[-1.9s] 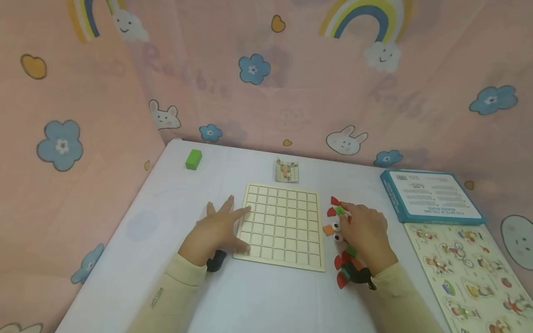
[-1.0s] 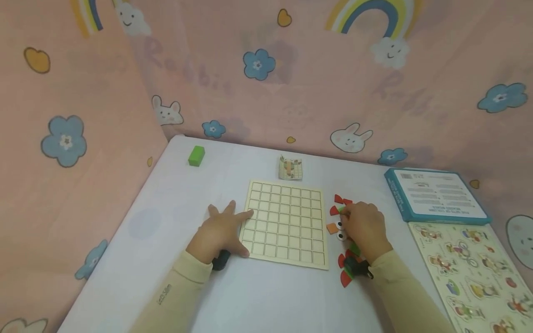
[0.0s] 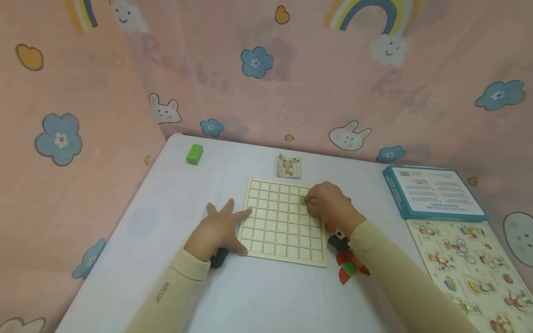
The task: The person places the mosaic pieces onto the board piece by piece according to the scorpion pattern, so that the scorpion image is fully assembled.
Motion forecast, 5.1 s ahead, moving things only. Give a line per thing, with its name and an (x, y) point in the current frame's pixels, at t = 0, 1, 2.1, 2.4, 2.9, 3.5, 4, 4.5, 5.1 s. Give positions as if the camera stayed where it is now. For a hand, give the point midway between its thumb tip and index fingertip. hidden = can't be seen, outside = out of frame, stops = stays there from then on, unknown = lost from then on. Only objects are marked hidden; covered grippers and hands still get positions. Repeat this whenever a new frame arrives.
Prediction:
green square tile: hidden (362, 224) (363, 224) (365, 222) (330, 200) (262, 194) stops
right hand: (314, 203) (363, 222) (370, 234) (372, 233) (338, 209) (273, 198) (272, 198) (297, 191) (344, 203)

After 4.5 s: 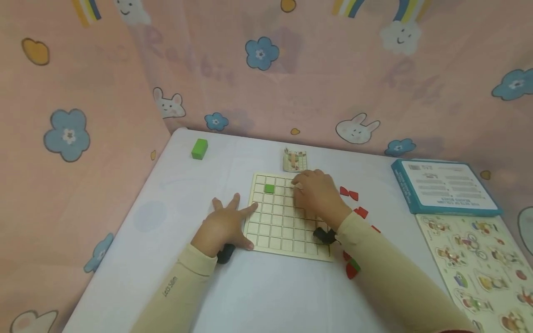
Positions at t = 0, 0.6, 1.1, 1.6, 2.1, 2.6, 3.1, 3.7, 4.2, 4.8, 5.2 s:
red quarter-circle tile: (344, 191) (343, 190) (342, 189) (308, 178) (267, 180) stops
red quarter-circle tile: (339, 203) (339, 203) (339, 203) (339, 203) (339, 203) (339, 203) (339, 203) (339, 203) (338, 203) (347, 186) (278, 179)
right hand: (302, 186) (351, 198) (349, 197) (313, 183) (274, 180) (277, 183) (282, 181) (349, 194) (342, 208) (348, 191) (285, 183)

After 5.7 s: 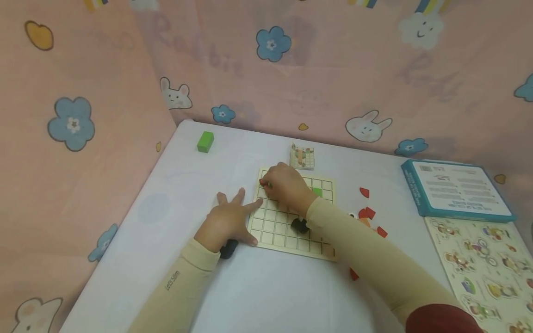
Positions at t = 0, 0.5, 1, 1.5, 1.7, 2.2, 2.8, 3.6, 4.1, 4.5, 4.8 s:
red quarter-circle tile: (365, 192) (365, 192) (365, 192) (365, 192) (365, 192) (364, 193) (364, 192) (317, 183) stops
right hand: (270, 184) (274, 185) (284, 185) (347, 188) (368, 192) (366, 197) (370, 198) (323, 186) (324, 186) (325, 188) (333, 188)

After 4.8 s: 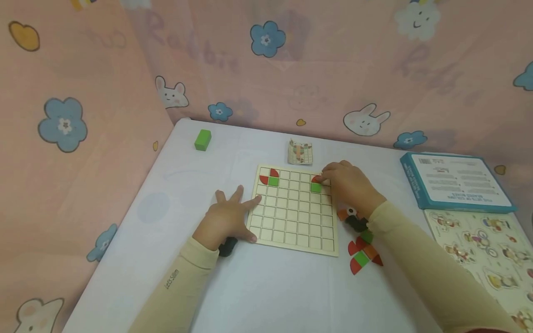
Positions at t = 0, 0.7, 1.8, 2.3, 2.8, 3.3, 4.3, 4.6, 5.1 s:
red quarter-circle tile: hidden (369, 205) (371, 198) (371, 199) (329, 189) stops
right hand: (331, 184) (374, 208) (372, 203) (373, 201) (333, 193) (331, 193) (332, 198) (334, 189) (358, 205)

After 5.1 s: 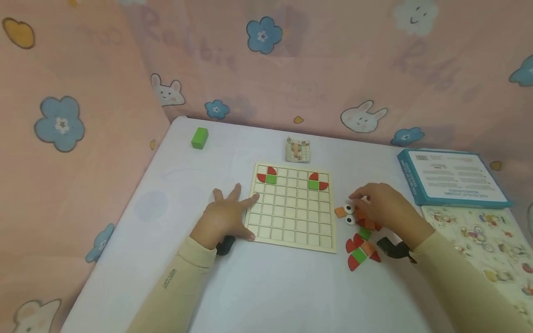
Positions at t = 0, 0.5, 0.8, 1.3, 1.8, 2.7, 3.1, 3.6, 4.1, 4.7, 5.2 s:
orange square tile: (341, 212) (338, 208) (340, 199) (341, 195) (318, 187) (292, 181) stops
orange square tile: (361, 214) (361, 214) (361, 214) (361, 214) (361, 214) (361, 214) (361, 214) (361, 214) (360, 212) (313, 195) (291, 191)
right hand: (355, 202) (342, 213) (345, 204) (347, 199) (324, 188) (300, 184) (310, 179) (359, 203) (362, 218) (319, 197) (299, 195)

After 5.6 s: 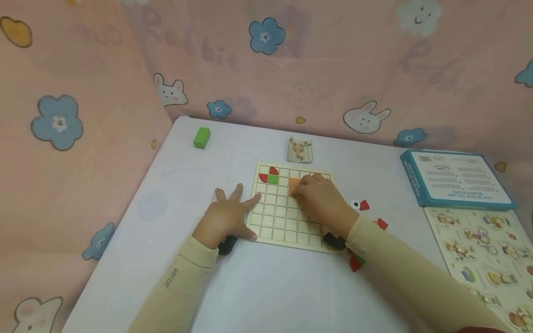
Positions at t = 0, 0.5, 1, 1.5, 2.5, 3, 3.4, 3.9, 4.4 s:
orange square tile: (373, 226) (373, 226) (373, 223) (365, 204) (293, 200) stops
orange square tile: (370, 249) (370, 249) (370, 249) (370, 249) (370, 249) (370, 249) (370, 249) (370, 247) (348, 217)
right hand: (303, 196) (356, 194) (377, 230) (369, 212) (302, 207) (341, 190) (374, 252) (377, 259) (354, 225)

